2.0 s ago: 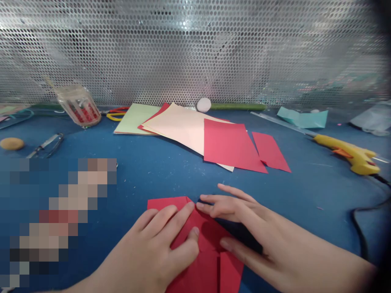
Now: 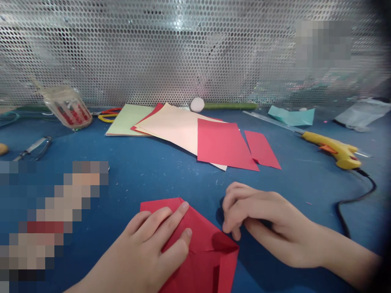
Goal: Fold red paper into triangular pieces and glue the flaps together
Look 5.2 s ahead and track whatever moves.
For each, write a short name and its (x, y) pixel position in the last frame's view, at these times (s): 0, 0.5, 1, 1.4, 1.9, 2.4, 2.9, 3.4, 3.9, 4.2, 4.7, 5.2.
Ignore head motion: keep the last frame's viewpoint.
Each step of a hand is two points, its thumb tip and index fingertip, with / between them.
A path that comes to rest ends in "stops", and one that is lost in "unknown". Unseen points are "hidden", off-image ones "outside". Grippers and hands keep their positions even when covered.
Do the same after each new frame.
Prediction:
partly folded red paper: (193, 250) (194, 248) (198, 225) (204, 233) (201, 223) (206, 223) (206, 237) (201, 231) (195, 226) stops
left hand: (165, 252)/(184, 234) (177, 286)/(189, 229) (178, 254)/(181, 215) (146, 232)/(181, 215) (148, 238)/(180, 225) (172, 246)/(189, 246) (176, 251)/(189, 262) (184, 269)/(200, 281) (188, 270)/(202, 275) (197, 274)/(207, 278) (200, 284)/(205, 286) (202, 281)/(209, 285)
right hand: (243, 217)/(231, 240) (249, 228)/(236, 252) (203, 273)/(192, 269) (211, 289)/(193, 221) (232, 226)/(224, 246) (242, 219)/(234, 244) (244, 218)/(234, 240) (229, 244)/(232, 245) (207, 225)/(222, 231) (206, 226)/(212, 229) (208, 217)/(209, 226) (211, 217)/(205, 223)

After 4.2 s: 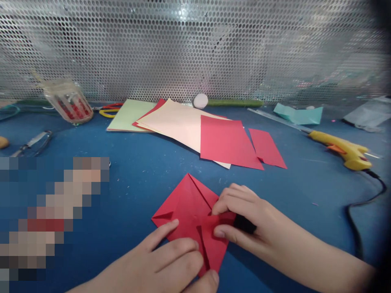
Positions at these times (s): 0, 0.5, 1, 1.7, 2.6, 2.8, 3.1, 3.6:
left hand: (200, 274)/(209, 277) (203, 284)/(206, 285) (205, 281)/(210, 284) (206, 282)/(214, 281) (205, 285)/(211, 281) (205, 283)/(213, 282) (205, 282)/(212, 281) (202, 285)/(209, 282)
right hand: (208, 225)/(215, 227) (210, 216)/(211, 225) (214, 215)/(207, 221) (210, 223)/(204, 221) (228, 210)/(215, 206) (232, 208)/(219, 209) (235, 205)/(225, 215) (238, 204)/(222, 217)

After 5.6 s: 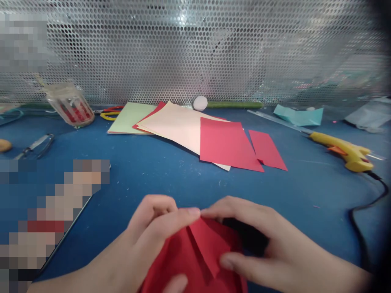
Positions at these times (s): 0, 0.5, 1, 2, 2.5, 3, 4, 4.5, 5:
partly folded red paper: (197, 259) (199, 251) (207, 253) (206, 257) stops
right hand: (218, 265)/(201, 215) (221, 225)/(197, 211) (217, 215)/(201, 212) (224, 234)/(214, 248) (243, 247)/(210, 245) (239, 244)/(210, 241) (235, 248)/(206, 244) (233, 247)/(205, 242) (232, 244)/(205, 239)

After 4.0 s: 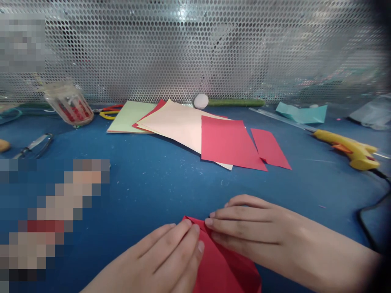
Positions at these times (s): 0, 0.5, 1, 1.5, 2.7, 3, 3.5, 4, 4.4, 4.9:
partly folded red paper: (210, 262) (211, 263) (211, 261) (211, 263) (214, 265) (212, 267) (209, 271) (209, 274) (209, 272) (217, 258)
left hand: (193, 277)/(204, 240) (182, 260)/(195, 248) (184, 263)/(200, 252) (185, 255)/(200, 245) (193, 271)/(207, 238) (188, 263)/(203, 239) (198, 273)/(211, 235) (191, 267)/(205, 246) (188, 258)/(201, 247) (191, 262)/(194, 237)

